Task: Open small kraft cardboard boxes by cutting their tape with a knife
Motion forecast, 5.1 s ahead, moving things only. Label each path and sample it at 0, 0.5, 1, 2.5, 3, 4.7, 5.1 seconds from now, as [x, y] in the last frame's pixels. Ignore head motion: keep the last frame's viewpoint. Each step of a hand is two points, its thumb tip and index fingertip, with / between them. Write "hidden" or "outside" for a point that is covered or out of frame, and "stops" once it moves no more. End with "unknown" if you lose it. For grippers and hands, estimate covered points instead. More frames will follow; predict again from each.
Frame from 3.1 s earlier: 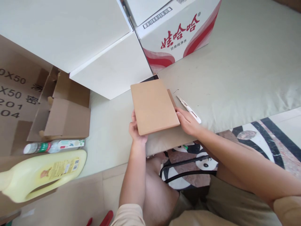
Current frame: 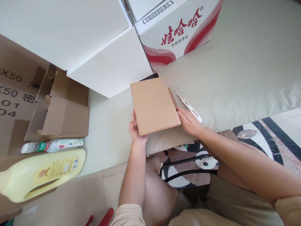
small kraft cardboard box: [155, 105] [155, 105] [155, 106] [155, 105] [151, 102] hidden [140, 97]
white utility knife: [190, 109] [190, 109] [190, 109] [190, 109] [190, 109] [187, 105] [170, 123]
left hand: [136, 119]/[137, 111] [135, 119]/[136, 111] [136, 120]/[137, 111] [132, 118]/[138, 116] [128, 115]/[134, 108] unknown
right hand: [176, 110]/[169, 113] [176, 111]/[169, 113] [176, 111]/[169, 113] [183, 116]/[170, 110] [174, 115]/[178, 117] [184, 106]/[181, 105] [168, 123]/[167, 124]

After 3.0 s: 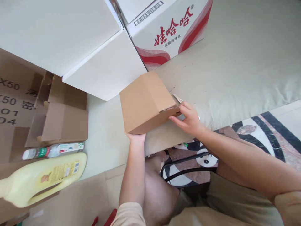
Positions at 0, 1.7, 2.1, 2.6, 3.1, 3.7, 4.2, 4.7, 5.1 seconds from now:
small kraft cardboard box: [147, 104] hidden [135, 100] [126, 98] [136, 97] [149, 98] [149, 98] stops
white utility knife: [181, 102] [181, 106] [165, 124] [182, 100] [187, 104] [211, 103] stops
right hand: [169, 116]/[174, 117] [179, 106]/[176, 105] [163, 124]/[164, 125] [186, 104]/[182, 98] [178, 107]/[177, 94] [179, 118]/[171, 108] [180, 117]/[169, 110] [176, 117]/[169, 110] [177, 117]/[168, 104]

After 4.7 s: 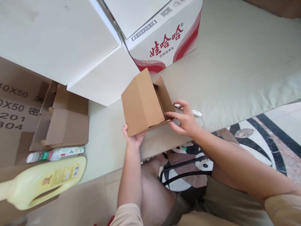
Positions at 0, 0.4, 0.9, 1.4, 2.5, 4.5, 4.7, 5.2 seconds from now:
left hand: [126, 124]/[135, 117] [127, 123]/[135, 118] [128, 123]/[135, 118] [128, 123]/[135, 116] [128, 125]/[135, 117] [129, 124]/[137, 118] [130, 125]/[138, 120] [132, 125]/[138, 121]
right hand: [169, 122]/[163, 115] [171, 122]/[162, 110] [171, 122]/[163, 116] [172, 122]/[163, 111] [175, 119]/[172, 123] [176, 115]/[175, 95] [178, 118]/[176, 95] [168, 118]/[169, 101]

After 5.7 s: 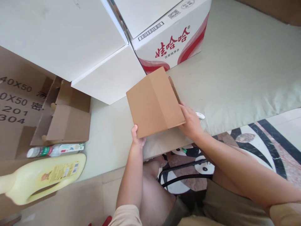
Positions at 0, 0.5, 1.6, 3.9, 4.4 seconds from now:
small kraft cardboard box: [155, 102] [154, 102] [156, 103] [159, 113] [156, 114]
left hand: [134, 124]/[141, 119] [131, 122]/[140, 121] [131, 123]/[140, 119] [141, 139]/[142, 126] [135, 129]/[121, 116]
right hand: [175, 117]/[172, 106] [173, 116]/[176, 98] unknown

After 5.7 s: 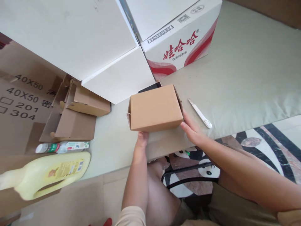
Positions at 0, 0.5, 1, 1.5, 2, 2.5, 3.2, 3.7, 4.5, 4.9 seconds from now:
small kraft cardboard box with clear tape: [155, 109] [153, 114] [159, 118] [161, 116] stops
left hand: [140, 132]/[145, 120] [147, 132]/[145, 123] [138, 120]/[149, 119] [141, 118]/[151, 117] [140, 118]/[152, 117] [143, 119]/[153, 118] stops

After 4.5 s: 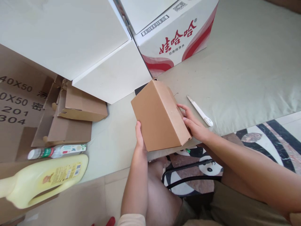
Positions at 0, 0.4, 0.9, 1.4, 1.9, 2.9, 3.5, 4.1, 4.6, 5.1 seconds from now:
small kraft cardboard box with clear tape: [160, 116] [160, 117] [161, 116] [158, 114] [163, 105] [155, 105] [151, 113] [152, 110] stops
white utility knife: [201, 111] [201, 111] [201, 111] [201, 111] [201, 111] [201, 111] [201, 111] [182, 107] [189, 111] [187, 117]
left hand: [139, 119]/[153, 117] [139, 120]/[153, 118] [140, 121]/[154, 121] [138, 119]/[148, 118] [148, 118]/[150, 113] [152, 139]/[147, 122] [158, 138]/[146, 128] [158, 134]/[146, 122] stops
right hand: [180, 118]/[175, 106] [181, 118]/[176, 107] [182, 116]/[176, 106] [181, 116]/[175, 106] [188, 121]/[172, 104] [176, 124]/[169, 107] [175, 121]/[169, 115] [190, 116]/[179, 109] [184, 115]/[179, 109] [186, 118]/[178, 112]

